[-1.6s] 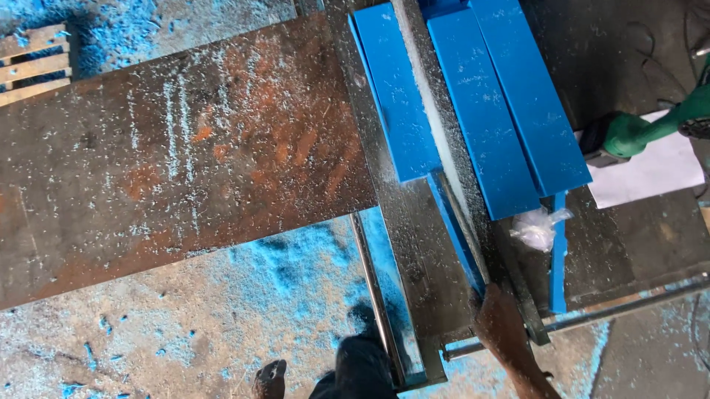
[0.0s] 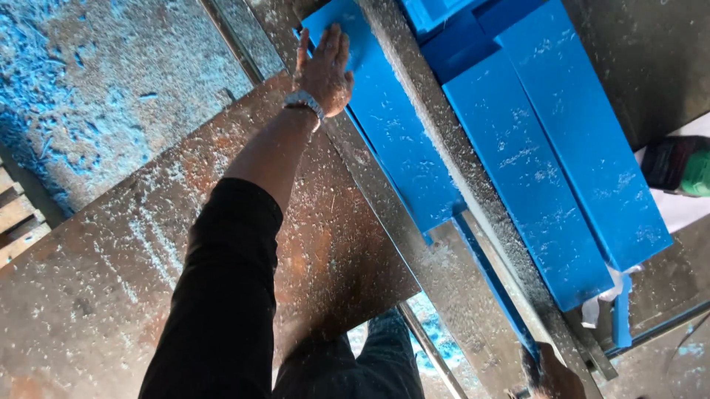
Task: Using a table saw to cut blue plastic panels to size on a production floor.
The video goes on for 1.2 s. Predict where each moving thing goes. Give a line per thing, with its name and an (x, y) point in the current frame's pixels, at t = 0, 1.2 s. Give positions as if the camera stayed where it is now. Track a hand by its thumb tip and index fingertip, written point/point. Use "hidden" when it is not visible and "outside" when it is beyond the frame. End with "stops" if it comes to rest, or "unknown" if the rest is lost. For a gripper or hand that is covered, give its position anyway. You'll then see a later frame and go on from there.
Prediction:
blue plastic panel: (388, 122) (294, 10)
blue plastic push stick: (496, 286) (398, 181)
thin blue plastic offcut strip: (372, 152) (371, 172)
left hand: (349, 71)/(342, 34) (195, 47)/(187, 35)
right hand: (530, 356)/(532, 357) (431, 239)/(454, 238)

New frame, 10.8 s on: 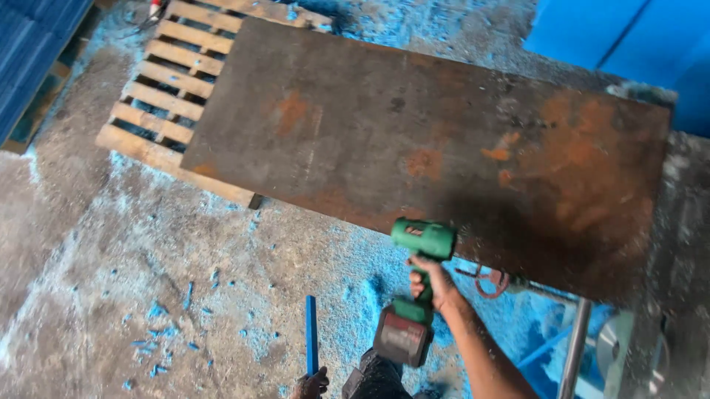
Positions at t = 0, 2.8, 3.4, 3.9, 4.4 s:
blue plastic push stick: (312, 336) hidden outside outside outside
green cordless blower: (418, 283) outside outside outside outside
right hand: (413, 257)/(409, 264) outside outside outside outside

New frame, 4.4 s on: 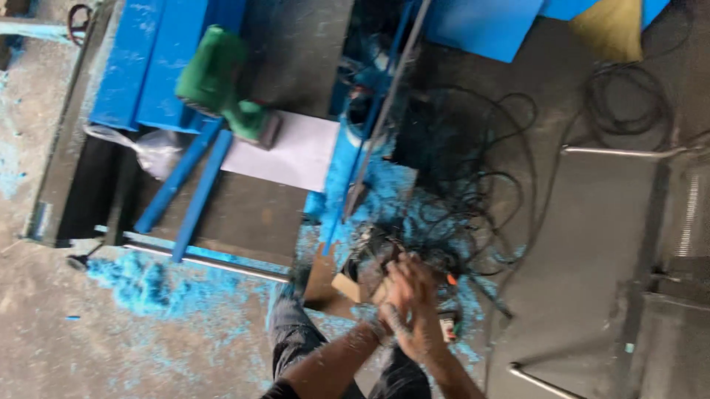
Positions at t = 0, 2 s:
left hand: (398, 259)/(410, 256) outside/(424, 2)
right hand: (387, 297)/(390, 265) outside/(481, 13)

